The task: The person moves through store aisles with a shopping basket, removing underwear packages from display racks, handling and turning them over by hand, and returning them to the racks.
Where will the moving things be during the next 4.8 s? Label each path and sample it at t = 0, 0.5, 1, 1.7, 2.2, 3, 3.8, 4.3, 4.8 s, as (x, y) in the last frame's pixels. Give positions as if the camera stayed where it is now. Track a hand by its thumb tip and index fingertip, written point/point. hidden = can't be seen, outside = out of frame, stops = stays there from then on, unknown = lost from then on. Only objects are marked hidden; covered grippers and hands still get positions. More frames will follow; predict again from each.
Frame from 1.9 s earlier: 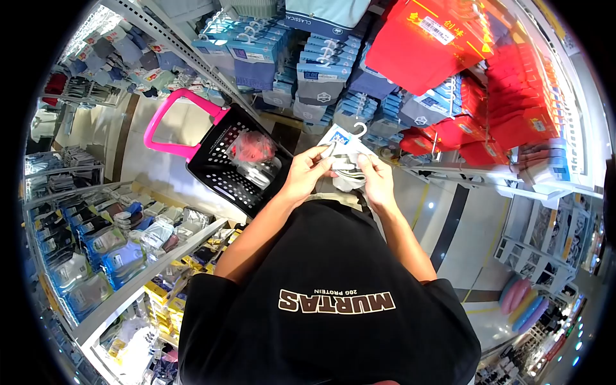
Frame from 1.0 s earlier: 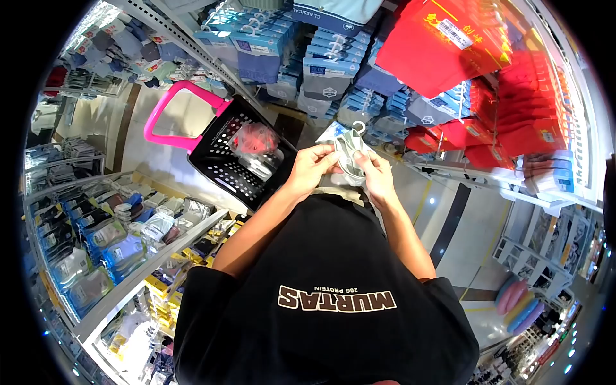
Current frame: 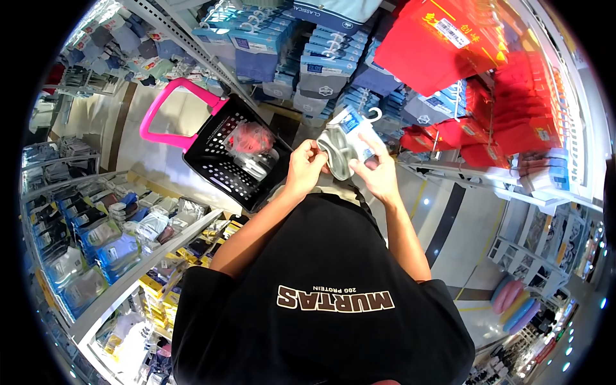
pale gray-green underwear pack: (347, 142) (389, 93) (378, 81) stops
red underwear pack: (436, 48) (436, 48) (436, 48) (439, 56) (365, 149) (340, 154) (340, 153) (347, 151) (405, 121)
left hand: (326, 154)/(325, 152) (327, 165)/(328, 166) (324, 163)/(326, 165) (331, 161)/(332, 159) (339, 162)/(345, 154) (331, 152)/(337, 153) (326, 153)/(334, 154) (322, 160)/(335, 151) (323, 158)/(322, 168)
right hand: (354, 158)/(360, 140) (406, 104)/(397, 102) (430, 96)/(438, 90) (484, 70)/(494, 54) (397, 135)/(411, 115) (353, 155)/(345, 156) (343, 165)/(346, 152) (357, 161)/(358, 150) (433, 132)/(432, 123)

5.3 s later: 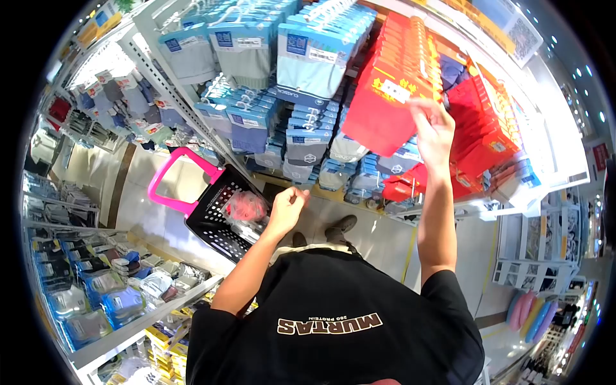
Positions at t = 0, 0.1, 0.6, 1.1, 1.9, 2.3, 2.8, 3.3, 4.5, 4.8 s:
light blue underwear pack with navy waistband: (312, 67) (312, 67) (314, 65) (315, 103) (331, 190) (335, 203) (333, 201) (328, 202) (303, 72) (305, 85)
left hand: (306, 192)/(303, 202) (301, 177)/(297, 184) (302, 50)/(282, 30) (282, 73)/(289, 69) (311, 196)/(315, 201) (323, 204)/(328, 203) (323, 211)/(324, 213) (324, 210)/(325, 211) (299, 208)/(303, 215) (292, 166)/(283, 154)
right hand: (413, 107)/(410, 102) (411, 113)/(410, 104) (402, 175)/(406, 164) (385, 191)/(384, 182) (341, 204)/(340, 192) (337, 216)/(341, 208) (345, 206)/(340, 206) (326, 222)/(330, 205) (322, 64)/(313, 59) (317, 106)/(323, 82)

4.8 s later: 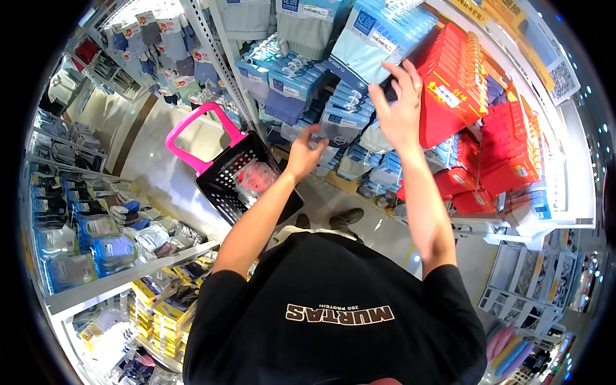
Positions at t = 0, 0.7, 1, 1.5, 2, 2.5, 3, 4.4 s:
dark gray underwear pack with hexagon logo: (342, 127) (345, 158) (353, 186) (351, 179) (354, 187) (355, 189) (359, 188) (344, 124)
left hand: (326, 142)/(319, 129) (330, 136)/(331, 137) (334, 159)/(343, 160) (336, 173)/(341, 180) (345, 188)/(346, 189) (341, 191)/(339, 194) (339, 184)/(333, 192) (198, 125)/(190, 112)
right hand: (375, 87)/(386, 66) (376, 189)/(388, 170) (366, 177)/(362, 170) (351, 202)/(357, 183) (351, 201)/(357, 189) (366, 192)/(362, 199) (362, 197)/(366, 193) (353, 145)/(356, 130)

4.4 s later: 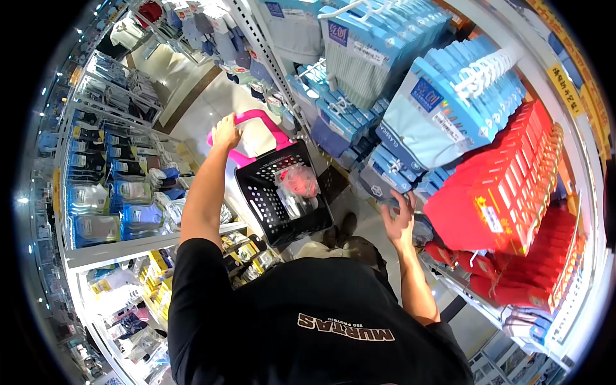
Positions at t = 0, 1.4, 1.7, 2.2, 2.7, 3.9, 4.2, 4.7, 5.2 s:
black shopping basket with pink handle: (281, 191) (242, 150) (235, 148) (214, 138) stops
indigo blue underwear pack: (333, 132) (333, 132) (333, 132) (328, 127) (326, 142) (263, 137) (263, 142) (253, 139) (257, 141)
left hand: (240, 132)/(234, 117) (176, 115)/(175, 111) (175, 108)/(174, 103) (212, 93)/(217, 94) (78, 174)/(80, 192) (244, 132)/(255, 132) (249, 142)/(255, 144) (245, 143)/(249, 149) (250, 144)/(253, 147)
right hand: (385, 206)/(395, 191) (330, 142)/(357, 132) (326, 136)/(351, 131) (321, 136)/(334, 138) (328, 140)/(334, 138) (245, 155)/(260, 142) (259, 150)/(265, 151) (251, 153)/(258, 151) (258, 156)/(268, 152)

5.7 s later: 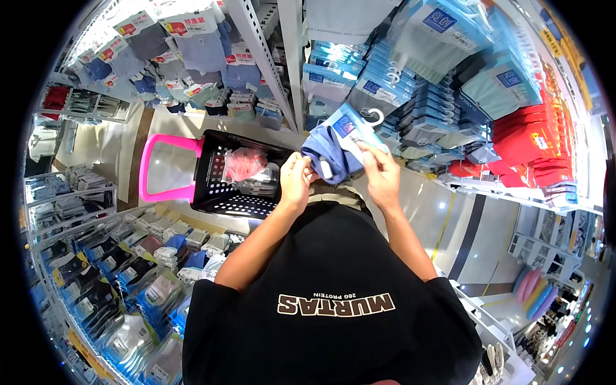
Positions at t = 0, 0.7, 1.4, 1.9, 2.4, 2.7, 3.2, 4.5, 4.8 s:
indigo blue underwear pack: (340, 147) (379, 110) stops
mint green striped underwear pack: (432, 41) (432, 41) (432, 41) (431, 39) (391, 119) (359, 141) (346, 147) (344, 153) (346, 152)
left hand: (306, 156)/(307, 164) (328, 167)/(330, 171) (327, 171)/(328, 176) (322, 170)/(324, 173) (371, 170)/(372, 149) (346, 159)/(350, 152) (337, 163)/(344, 161) (318, 161)/(325, 165) (316, 155)/(327, 153)
right hand: (364, 154)/(360, 145) (398, 108)/(401, 93) (440, 85)/(470, 74) (473, 45)/(478, 35) (438, 104)/(448, 86) (385, 150)/(380, 137) (367, 153)/(360, 159) (356, 165)/(356, 156) (356, 166)/(358, 156)

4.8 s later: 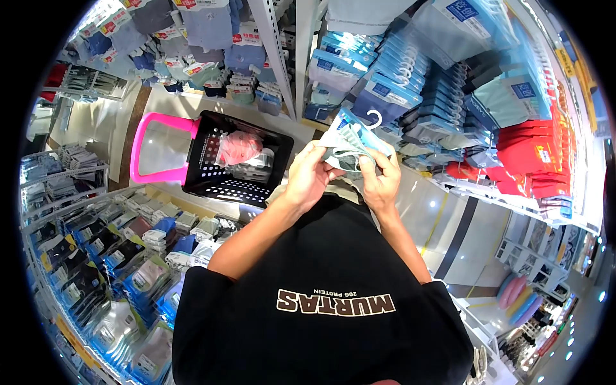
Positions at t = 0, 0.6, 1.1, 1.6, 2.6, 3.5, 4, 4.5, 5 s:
mint green striped underwear pack: (351, 143) (348, 149) (357, 148) (362, 147) (436, 106) (455, 44) stops
light gray underwear pack: (366, 14) (366, 14) (366, 14) (366, 14) (366, 14) outside (393, 4) (386, 120) (360, 141)
left hand: (321, 144)/(332, 142) (335, 142)/(346, 138) (336, 136)/(347, 148) (336, 142)/(342, 143) (319, 146)/(325, 149) outside outside (375, 104)/(378, 96) (354, 145)/(359, 142)
right hand: (361, 159)/(364, 149) (361, 159)/(353, 155) (371, 163)/(367, 176) (365, 162)/(365, 166) (451, 124)/(452, 117) (478, 99)/(488, 86) (434, 134)/(439, 121) (417, 127)/(413, 111) (355, 167)/(365, 145)

